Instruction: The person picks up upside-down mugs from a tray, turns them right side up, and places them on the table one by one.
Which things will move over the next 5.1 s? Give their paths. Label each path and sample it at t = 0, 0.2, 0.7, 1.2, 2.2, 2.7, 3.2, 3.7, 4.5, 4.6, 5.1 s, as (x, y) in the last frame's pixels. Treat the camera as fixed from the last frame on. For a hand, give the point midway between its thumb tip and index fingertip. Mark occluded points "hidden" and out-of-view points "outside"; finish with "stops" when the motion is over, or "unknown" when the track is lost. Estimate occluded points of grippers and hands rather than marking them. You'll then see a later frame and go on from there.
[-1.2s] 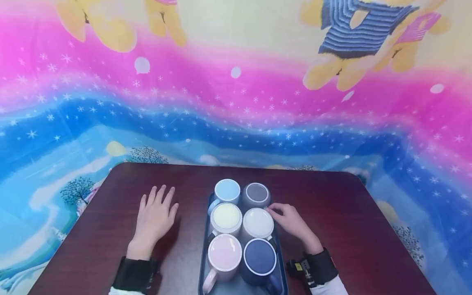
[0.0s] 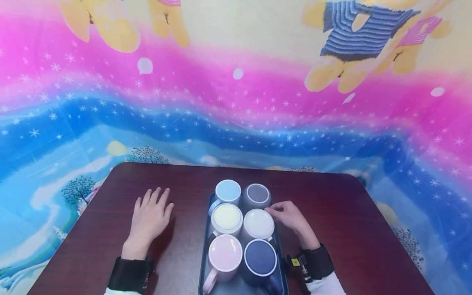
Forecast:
dark grey mug: (257, 197) (257, 196) (262, 192) (265, 181) (272, 165) (271, 160) (270, 155) (265, 153) stops
left hand: (169, 198) (173, 196) (181, 195) (192, 192) (225, 178) (243, 173) (257, 178) (260, 175) (255, 169) stops
right hand: (267, 212) (268, 211) (272, 204) (277, 194) (288, 182) (286, 177) (284, 174) (277, 175) (271, 175) stops

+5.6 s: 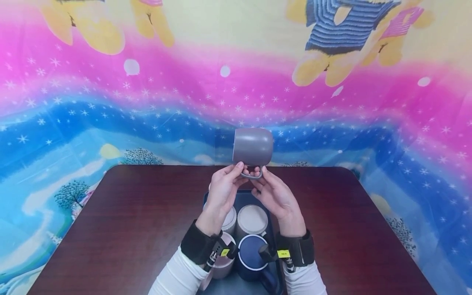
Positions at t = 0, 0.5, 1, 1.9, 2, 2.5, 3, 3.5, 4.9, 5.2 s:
dark grey mug: (253, 147) (250, 148) (251, 147) (221, 140) (220, 141) (206, 150) (198, 156) (192, 159) (183, 167) (182, 167)
left hand: (244, 165) (242, 165) (239, 162) (214, 156) (213, 156) (201, 163) (193, 168) (188, 170) (181, 175) (180, 174)
right hand: (260, 170) (257, 171) (256, 169) (280, 169) (281, 170) (282, 178) (284, 184) (292, 188) (302, 195) (305, 196)

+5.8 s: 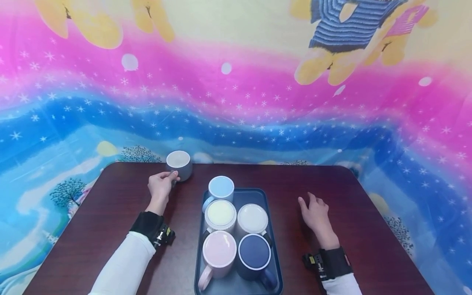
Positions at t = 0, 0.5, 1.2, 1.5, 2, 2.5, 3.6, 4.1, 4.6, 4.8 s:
left hand: (176, 172) (175, 172) (167, 170) (168, 168) (187, 176) (203, 189) (211, 201) stops

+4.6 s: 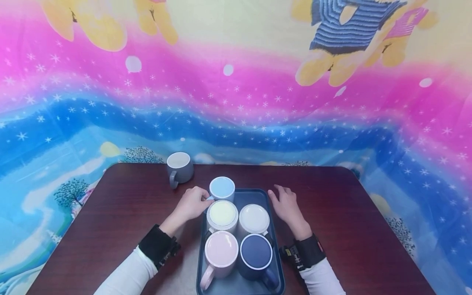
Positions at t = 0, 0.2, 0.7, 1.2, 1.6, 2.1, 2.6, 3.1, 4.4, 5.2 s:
light blue mug: (222, 190) (222, 190) (221, 187) (220, 176) (220, 166) (222, 155) (225, 149) (229, 145) (242, 146) (238, 145)
left hand: (212, 204) (211, 204) (210, 197) (208, 185) (209, 176) (212, 167) (215, 162) (220, 159) (235, 160) (233, 160)
right hand: (273, 188) (273, 188) (270, 185) (266, 181) (261, 177) (255, 174) (246, 172) (242, 170) (246, 162) (247, 159)

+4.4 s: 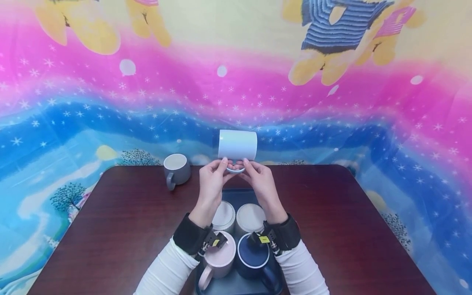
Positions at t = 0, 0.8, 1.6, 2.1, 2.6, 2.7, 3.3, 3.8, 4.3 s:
light blue mug: (237, 146) (233, 145) (224, 144) (220, 144) (216, 145) (215, 145) (208, 149) (206, 154) (203, 158)
left hand: (230, 160) (228, 160) (215, 165) (203, 179) (202, 195) (201, 197) (197, 205) unknown
right hand: (241, 162) (242, 159) (230, 156) (223, 153) (215, 152) (214, 152) (206, 153) (203, 156) (199, 160)

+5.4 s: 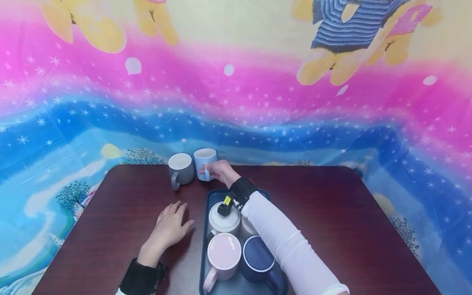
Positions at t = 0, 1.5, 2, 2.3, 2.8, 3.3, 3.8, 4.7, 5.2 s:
right hand: (203, 167) (200, 180) (202, 177) (206, 175) (223, 172) (242, 178) (259, 184) (273, 211) (272, 227)

